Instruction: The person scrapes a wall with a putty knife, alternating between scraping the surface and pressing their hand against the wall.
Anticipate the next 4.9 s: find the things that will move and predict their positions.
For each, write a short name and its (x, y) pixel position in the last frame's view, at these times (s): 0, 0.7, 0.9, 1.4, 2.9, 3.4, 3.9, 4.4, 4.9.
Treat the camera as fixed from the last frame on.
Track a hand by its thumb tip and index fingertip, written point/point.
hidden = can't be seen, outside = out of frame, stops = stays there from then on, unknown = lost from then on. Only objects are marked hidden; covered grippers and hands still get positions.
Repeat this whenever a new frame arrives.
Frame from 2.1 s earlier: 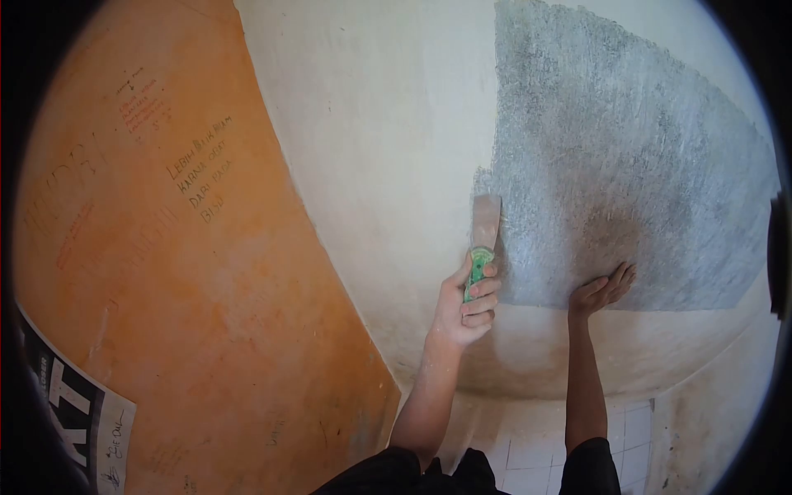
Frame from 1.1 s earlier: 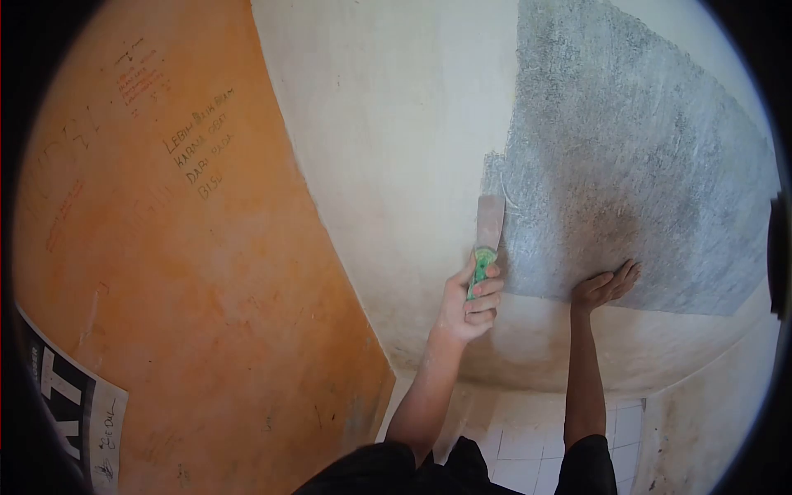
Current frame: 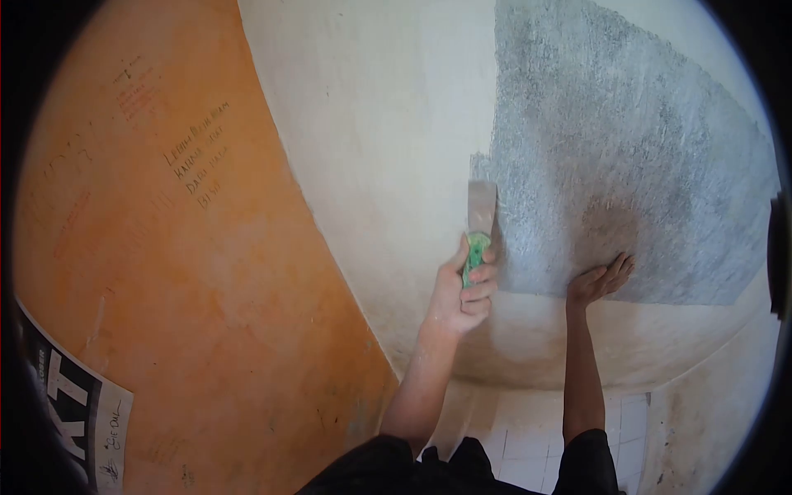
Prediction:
putty knife with green handle: (479, 233) (480, 226) (481, 206) (483, 217) (472, 165) (484, 219) (483, 208) (474, 226) (488, 215)
left hand: (464, 227)/(484, 245) (464, 224)/(484, 242) (464, 211)/(485, 230) (467, 222)/(482, 240) (455, 179)/(480, 201) (466, 215)/(493, 236) (463, 214)/(487, 237) (457, 231)/(478, 253) (462, 214)/(483, 236)

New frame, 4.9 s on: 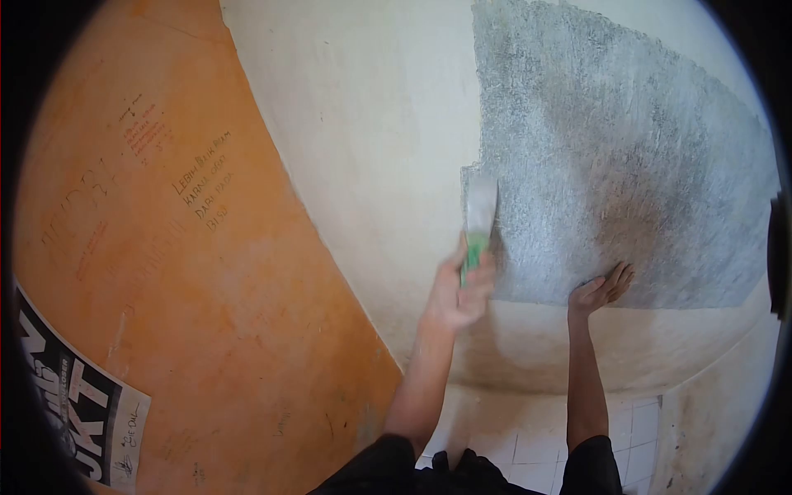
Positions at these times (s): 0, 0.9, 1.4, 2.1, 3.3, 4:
putty knife with green handle: (478, 231) (488, 278) (494, 219) (480, 230) (486, 225) (495, 210)
left hand: (454, 230)/(472, 252) (464, 281)/(473, 280) (377, 255)/(343, 248) (384, 255)/(347, 252) (388, 251)/(348, 250) unknown
right hand: (603, 277)/(624, 261) (484, 295)/(475, 297) (485, 235)/(476, 253) (476, 244)/(465, 267) (480, 227)/(473, 251) (492, 217)/(486, 244)

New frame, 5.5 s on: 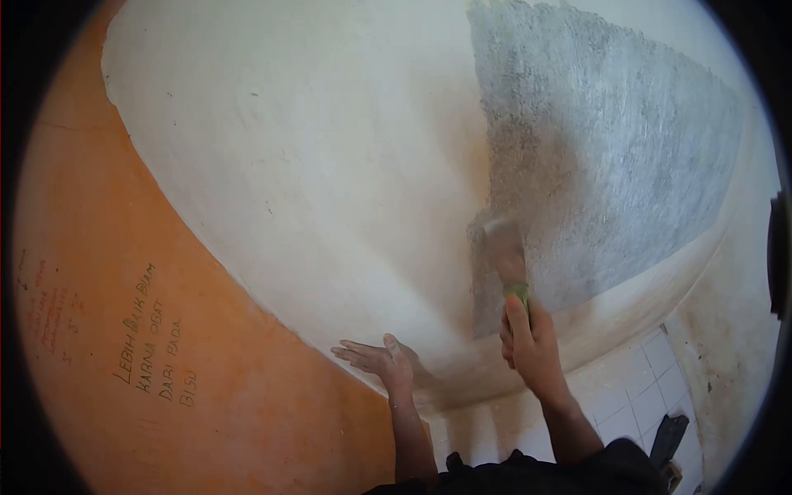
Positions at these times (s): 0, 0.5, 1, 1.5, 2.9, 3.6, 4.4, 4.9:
putty knife with green handle: (514, 282) (529, 272) (516, 280) (499, 278) (492, 286) (485, 292) (497, 276) (497, 276)
right hand: (513, 291)/(506, 319) (531, 290)/(511, 309) (532, 286)/(507, 306) (515, 272)/(489, 311) (512, 277)/(484, 318) (507, 272)/(479, 315) (516, 281)/(492, 322) (517, 275)/(492, 317)

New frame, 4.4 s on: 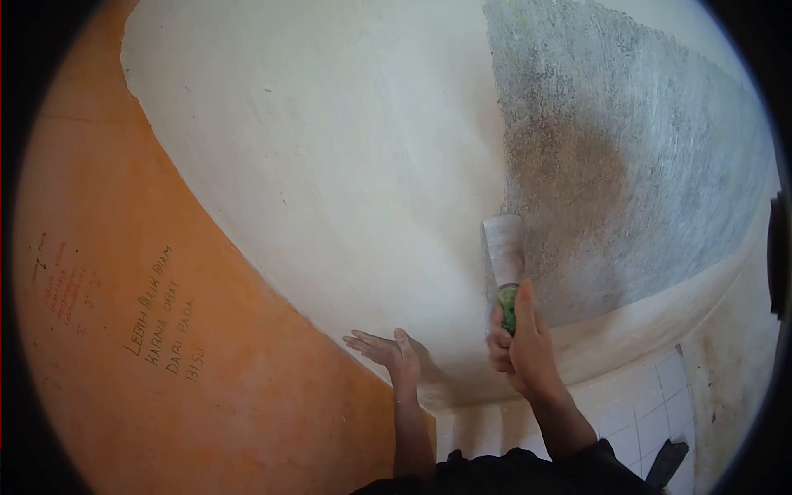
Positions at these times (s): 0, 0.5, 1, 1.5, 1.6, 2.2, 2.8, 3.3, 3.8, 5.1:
putty knife with green handle: (509, 283) (508, 283) (495, 288) (497, 269) (491, 298) (500, 284) (511, 294) (508, 285) (504, 279) (507, 294)
right hand: (527, 291)/(499, 330) (529, 284)/(498, 324) (517, 290)/(480, 328) (519, 273)/(480, 315) (508, 294)/(474, 331) (520, 285)/(485, 323) (529, 292)/(498, 333) (532, 284)/(502, 328) (529, 280)/(503, 328) (560, 304)/(597, 277)

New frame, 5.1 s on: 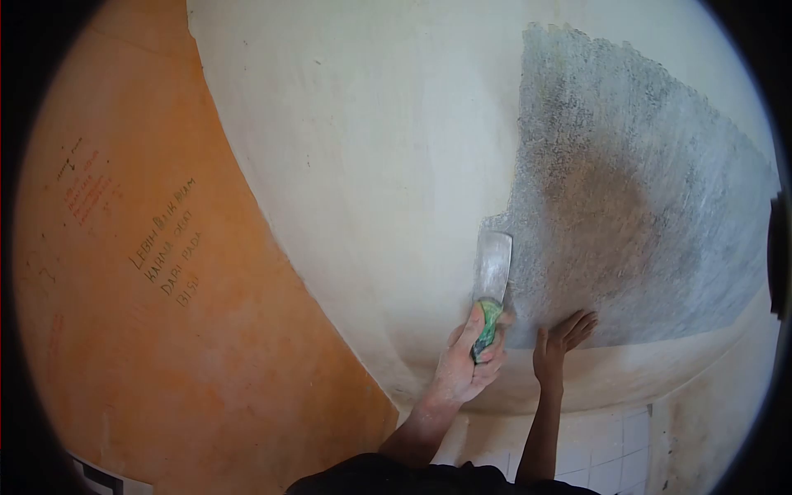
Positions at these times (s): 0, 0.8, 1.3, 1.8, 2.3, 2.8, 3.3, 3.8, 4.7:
putty knife with green handle: (490, 298) (496, 286) (495, 283) (492, 283) (499, 276) (497, 261) (485, 302) (493, 286) (507, 231)
left hand: (469, 309)/(506, 318) (476, 299)/(507, 313) (477, 295)/(511, 313) (474, 290)/(508, 312) (479, 283)/(517, 296) (474, 278)/(517, 287) (465, 309)/(496, 326) (472, 297)/(497, 320) (479, 252)/(516, 277)
right hand: (541, 326)/(583, 310) (545, 336)/(583, 314) (559, 349)/(588, 324) (566, 370)/(588, 346) (583, 370)/(603, 346) (580, 367)/(599, 344) (572, 365)/(590, 342) (571, 358)/(593, 335) (569, 369)/(590, 345)

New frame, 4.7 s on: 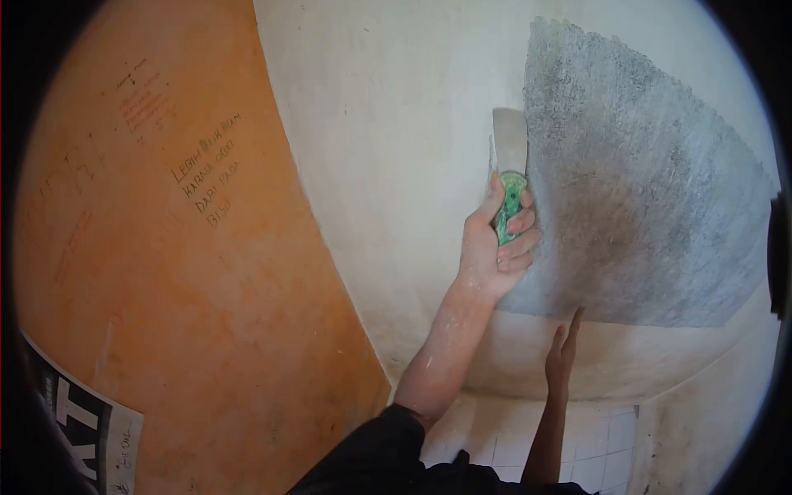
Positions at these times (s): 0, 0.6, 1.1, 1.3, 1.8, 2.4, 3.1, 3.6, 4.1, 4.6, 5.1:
putty knife with green handle: (511, 173) (496, 239) (509, 225) (511, 223) (513, 195) (518, 202) (510, 229) (498, 231) (501, 221) (498, 218) (500, 205)
left hand: (488, 191)/(518, 210) (477, 242)/(502, 262) (490, 230)/(515, 249) (492, 233)/(516, 253) (493, 199)/(519, 217) (497, 213)/(527, 233) (491, 236)/(515, 257) (480, 237)/(500, 257) (484, 226)/(502, 247) (484, 226)/(499, 247) (486, 203)/(505, 227)
right hand: (564, 329)/(583, 309) (563, 341)/(579, 320) (582, 335)/(597, 316) unknown

